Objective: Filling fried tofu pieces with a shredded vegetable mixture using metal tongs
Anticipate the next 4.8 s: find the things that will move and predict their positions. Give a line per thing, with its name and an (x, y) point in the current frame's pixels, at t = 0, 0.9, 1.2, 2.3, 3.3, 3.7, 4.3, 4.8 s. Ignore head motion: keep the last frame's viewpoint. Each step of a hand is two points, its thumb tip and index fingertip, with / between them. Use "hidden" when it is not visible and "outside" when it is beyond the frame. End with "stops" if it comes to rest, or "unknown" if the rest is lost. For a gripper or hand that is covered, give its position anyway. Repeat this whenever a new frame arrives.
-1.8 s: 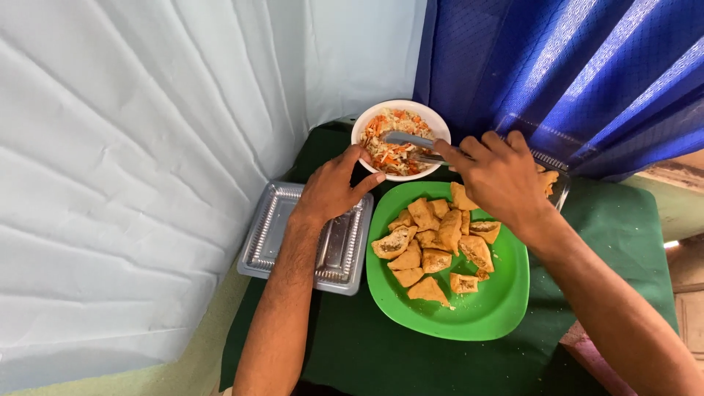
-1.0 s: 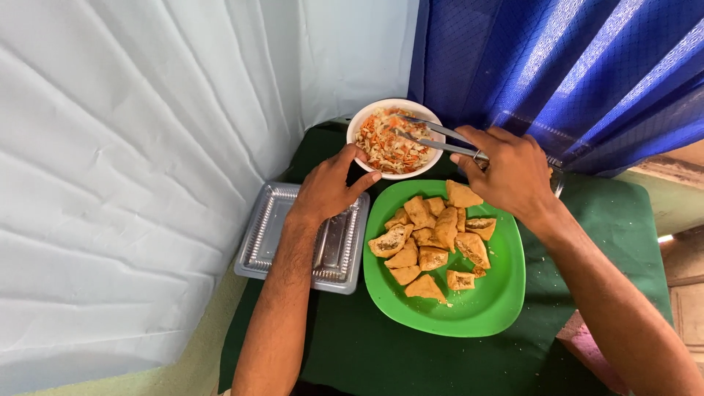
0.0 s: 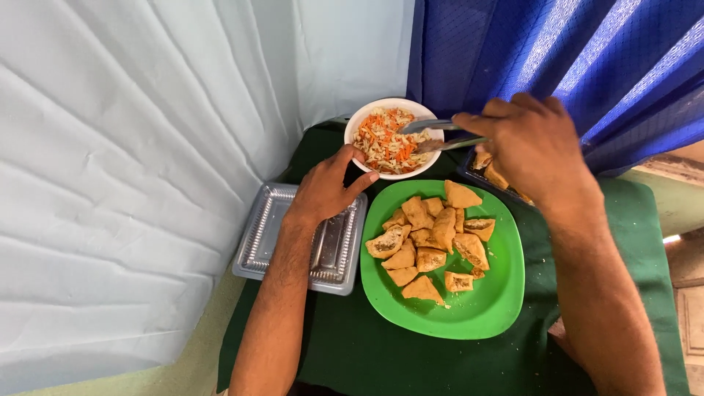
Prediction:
metal tongs: (451, 134) (440, 134) (445, 133) (441, 118) (441, 125) (441, 129) stops
split-open fried tofu piece: (385, 243) (385, 243) (385, 243) (385, 243) (385, 243) (391, 245) (408, 243) (411, 247)
left hand: (374, 175)/(362, 162) (377, 175)/(362, 162) (374, 175)/(361, 162) (376, 177)/(362, 160) (386, 198)/(369, 202) (397, 237)/(394, 233) (407, 239)/(405, 231) (415, 244)/(418, 239)
right hand: (482, 153)/(457, 117) (467, 148)/(447, 119) (480, 147)/(451, 111) (464, 137)/(464, 109) (461, 142)/(465, 109) (460, 148)/(459, 112) stops

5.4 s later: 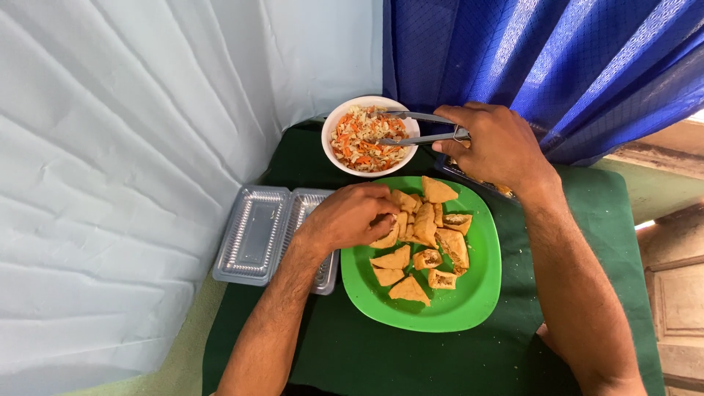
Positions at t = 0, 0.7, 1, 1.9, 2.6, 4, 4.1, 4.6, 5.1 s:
metal tongs: (421, 129) (422, 127) (422, 127) (413, 126) (397, 150) (408, 133) (402, 133) (402, 130) (410, 156)
white bowl of shredded vegetables: (371, 136) (371, 136) (371, 136) (371, 136) (371, 136) (353, 130) (357, 128) (358, 131) (365, 138)
left hand: (391, 222)/(390, 222) (390, 236)/(401, 227) (395, 238)/(394, 233) (352, 149)/(343, 147) (339, 151)/(340, 145) (315, 151)/(307, 135) (318, 150)/(309, 134) (318, 151)/(311, 134) (324, 154)/(318, 139)
right hand: (438, 145)/(436, 109) (440, 145)/(437, 108) (436, 143)/(435, 107) (437, 145)/(436, 111) (412, 172)/(405, 146) (425, 149)/(427, 139) (424, 148)/(417, 132) (420, 145)/(416, 119) (435, 171)/(424, 141)

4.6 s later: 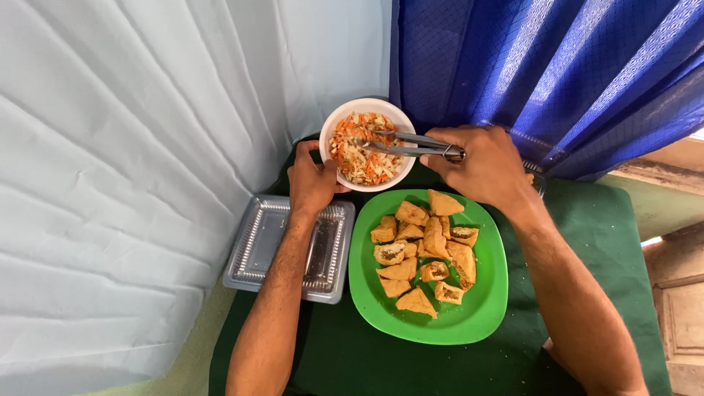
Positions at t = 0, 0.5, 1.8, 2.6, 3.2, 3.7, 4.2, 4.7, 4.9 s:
metal tongs: (410, 144) (417, 168) (427, 149) (423, 136) (423, 133) (417, 142) (414, 149) (409, 150) (403, 150)
white bowl of shredded vegetables: (367, 144) (374, 150) stops
left hand: (328, 163)/(321, 147) (334, 165)/(329, 152) (336, 167)/(330, 152) (339, 164)/(333, 154) (340, 166)/(330, 150) (341, 146)/(332, 164) (400, 219)/(413, 198) (409, 228)/(404, 211) (405, 201)/(401, 197)
right hand: (428, 158)/(424, 133) (442, 184)/(431, 155) (445, 164)/(458, 160) (440, 161)/(449, 135) (439, 154)/(449, 124) (436, 160)/(446, 148) (434, 168)/(437, 144) (433, 173)/(431, 145) (439, 169)/(436, 146)

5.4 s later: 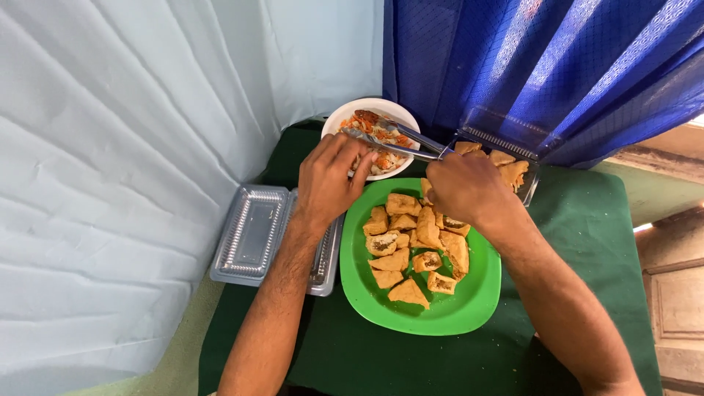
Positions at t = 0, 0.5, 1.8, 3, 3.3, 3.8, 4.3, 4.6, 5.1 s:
triangular fried tofu piece: (428, 190) (391, 152) (381, 143) (368, 136) stops
left hand: (376, 153)/(366, 159) (373, 163)/(373, 145) (374, 155)/(366, 120) (369, 148)/(352, 113) stops
right hand: (434, 197)/(443, 184) (401, 164)/(400, 156) (396, 151)/(386, 127) (384, 147)/(392, 127) (383, 147)/(390, 131) (389, 138)/(393, 128) (387, 143)/(389, 135) stops

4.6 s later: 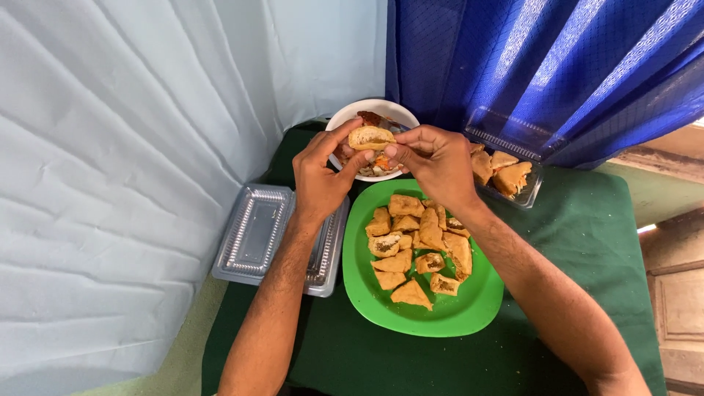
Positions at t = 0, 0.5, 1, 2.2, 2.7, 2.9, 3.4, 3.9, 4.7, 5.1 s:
metal tongs: hidden hidden hidden (392, 144) (392, 144) (392, 144) (392, 144) (394, 141) (397, 137) (403, 129)
triangular fried tofu piece: (372, 139) (372, 137) (370, 139) (403, 107) (386, 129) (384, 130) (385, 131) (383, 145) (337, 129) (329, 122)
left hand: (374, 150)/(357, 116) (373, 150)/(357, 119) (371, 148)/(356, 121) (330, 127)/(326, 136) (326, 132)/(320, 156) (334, 144)/(328, 137) (341, 121)/(353, 118) (376, 138)/(387, 118) (327, 131)/(327, 113) (316, 126)/(318, 106)
right hand: (385, 148)/(389, 139) (387, 148)/(389, 138) (388, 145)/(391, 134) (411, 123)/(417, 97) (396, 140)/(393, 116) (395, 143)/(394, 120) (396, 137)/(391, 115) (398, 138)/(395, 100) (405, 158)/(415, 130) (432, 146)/(431, 117)

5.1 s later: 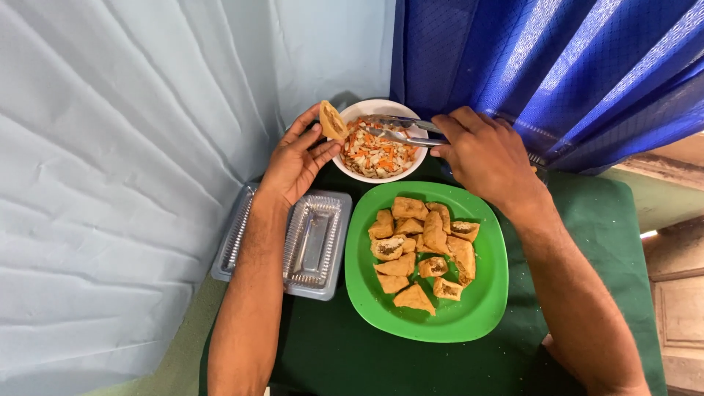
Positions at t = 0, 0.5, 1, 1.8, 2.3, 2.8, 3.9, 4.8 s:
metal tongs: (409, 131) (411, 136) (405, 137) (452, 144) (465, 146) (468, 152) (440, 131) (427, 128)
left hand: (320, 126)/(322, 106) (329, 133)/(327, 113) (331, 134)/(328, 115) stops
right hand: (438, 149)/(438, 120) (433, 145)/(435, 121) (434, 160)/(426, 124) (516, 158)/(466, 130) (529, 159)/(477, 129) (519, 175)/(479, 132) (459, 153)/(465, 130) (447, 143)/(450, 123)

